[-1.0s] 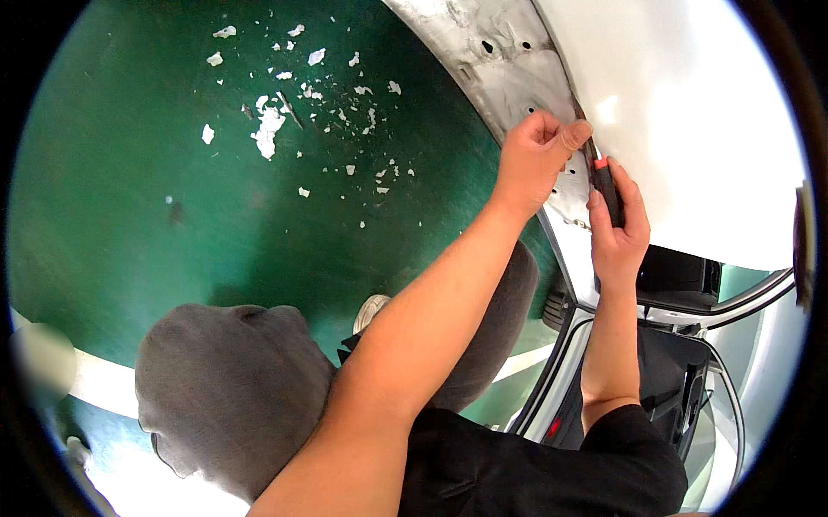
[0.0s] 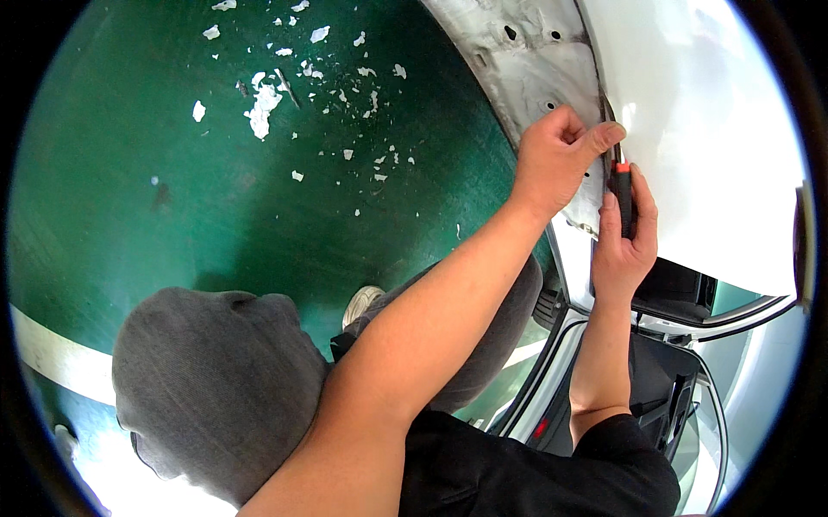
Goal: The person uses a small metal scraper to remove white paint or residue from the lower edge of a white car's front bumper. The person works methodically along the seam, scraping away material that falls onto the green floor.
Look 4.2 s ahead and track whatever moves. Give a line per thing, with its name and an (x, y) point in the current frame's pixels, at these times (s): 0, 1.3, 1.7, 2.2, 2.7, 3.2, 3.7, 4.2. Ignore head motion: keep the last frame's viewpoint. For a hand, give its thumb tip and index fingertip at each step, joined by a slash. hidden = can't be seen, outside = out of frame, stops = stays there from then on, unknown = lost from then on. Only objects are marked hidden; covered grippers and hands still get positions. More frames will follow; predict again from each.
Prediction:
metal scraper with black and red handle: (621, 172) (616, 178) (617, 181) (616, 185) (616, 189) (614, 194) (615, 201) (620, 211)
left hand: (619, 132)/(577, 153) (619, 144)/(581, 156) (619, 148)/(582, 156) (620, 153)/(583, 157) (621, 161)/(585, 158) (620, 167)/(585, 158) (611, 174)/(583, 158) (613, 176)/(586, 160)
right hand: (607, 200)/(629, 170) (601, 203)/(622, 177) (600, 205)/(621, 180) (599, 209)/(620, 184) (598, 213)/(621, 189) (596, 217)/(618, 194) (600, 224)/(619, 198) (609, 233)/(626, 206)

